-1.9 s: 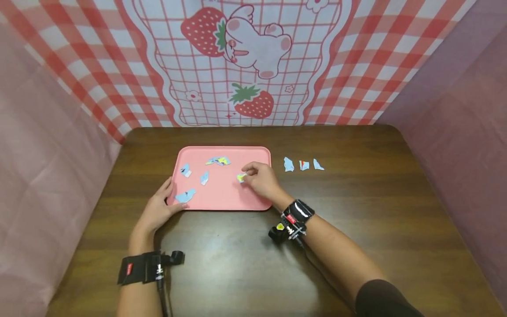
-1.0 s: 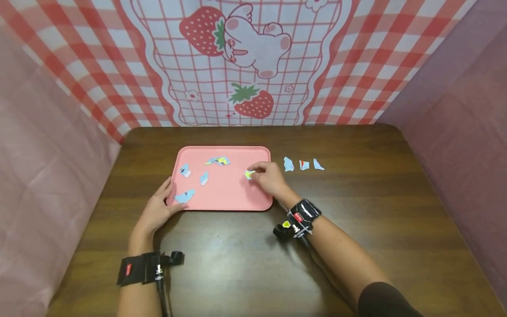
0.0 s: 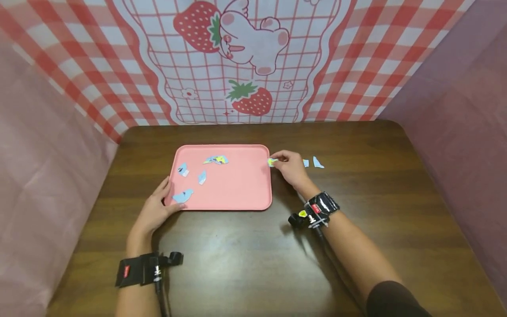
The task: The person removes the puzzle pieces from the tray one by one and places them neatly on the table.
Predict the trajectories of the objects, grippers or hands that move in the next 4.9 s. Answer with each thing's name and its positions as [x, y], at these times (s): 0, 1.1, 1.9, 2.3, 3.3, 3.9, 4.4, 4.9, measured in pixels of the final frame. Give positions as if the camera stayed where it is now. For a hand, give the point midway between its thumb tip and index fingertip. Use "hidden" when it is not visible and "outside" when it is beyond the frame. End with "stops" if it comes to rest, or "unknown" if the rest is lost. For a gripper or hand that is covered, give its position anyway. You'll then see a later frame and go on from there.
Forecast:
small yellow and blue puzzle piece: [272, 162] [305, 157] [328, 159] [329, 160] [328, 162] [331, 166] [334, 169] [334, 169]
right hand: [275, 160] [310, 154] [333, 156] [335, 158] [336, 159] [332, 151] [293, 151] [259, 156]

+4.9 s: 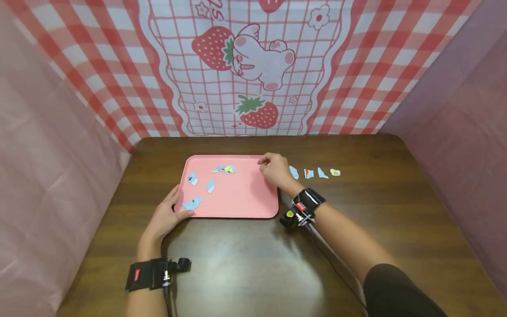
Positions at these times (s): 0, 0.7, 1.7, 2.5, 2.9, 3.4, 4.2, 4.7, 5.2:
large blue, yellow and purple puzzle piece: [226, 169] [226, 169] [220, 178] [224, 180] [226, 181] [231, 185] [235, 177] [244, 174] [256, 164]
right hand: [266, 165] [240, 169] [228, 175] [232, 179] [233, 181] [235, 180] [240, 172] [250, 169] [262, 160]

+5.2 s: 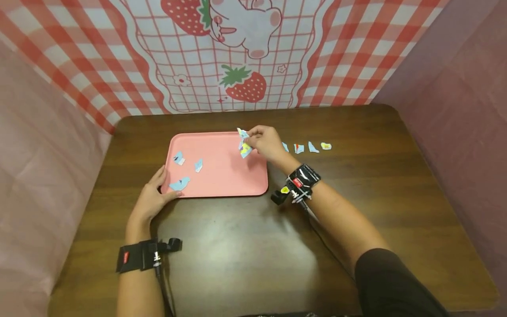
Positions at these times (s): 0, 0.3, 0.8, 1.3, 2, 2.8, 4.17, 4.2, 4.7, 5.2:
large blue, yellow and purple puzzle piece: [244, 144] [251, 142] [274, 140] [300, 139] [337, 140] [343, 145] [344, 149] stops
right hand: [250, 139] [258, 137] [281, 136] [306, 133] [343, 134] [349, 141] [353, 140] [354, 140] [340, 133] [296, 134]

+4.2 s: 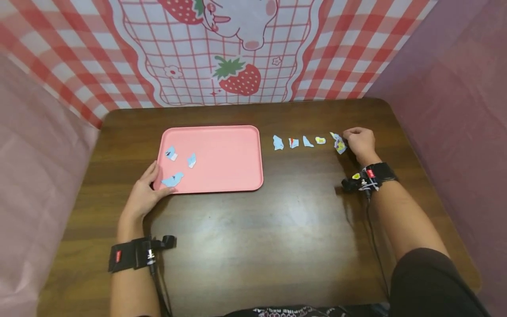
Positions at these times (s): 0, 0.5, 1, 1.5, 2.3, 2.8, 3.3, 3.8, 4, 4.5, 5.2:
right hand: [348, 134] [334, 127] [291, 129] [251, 137] [218, 148] [204, 154] [197, 161] [199, 161] [199, 161] [198, 160] [202, 161]

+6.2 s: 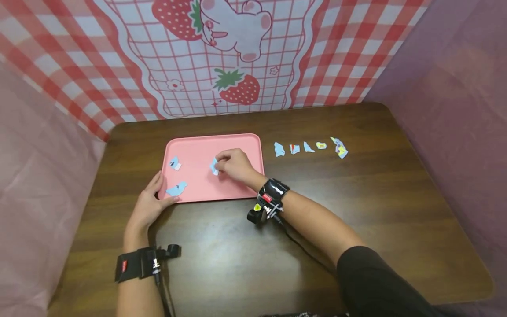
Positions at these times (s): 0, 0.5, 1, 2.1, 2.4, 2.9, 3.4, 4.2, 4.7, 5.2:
small light blue puzzle piece with white edge: [214, 166] [224, 160] [247, 146] [301, 130] [313, 130] [335, 133] [353, 135] [357, 138] stops
right hand: [219, 163] [231, 157] [254, 143] [307, 128] [319, 128] [342, 130] [358, 132] [366, 135] [363, 135] [361, 132]

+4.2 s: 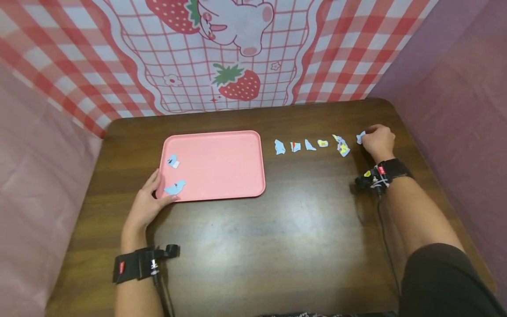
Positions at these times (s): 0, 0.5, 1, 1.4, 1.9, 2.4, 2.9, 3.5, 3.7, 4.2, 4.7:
right hand: [370, 134] [367, 134] [365, 131] [332, 129] [298, 138] [281, 144] [262, 146] [232, 157] [222, 164] [196, 179] [184, 183]

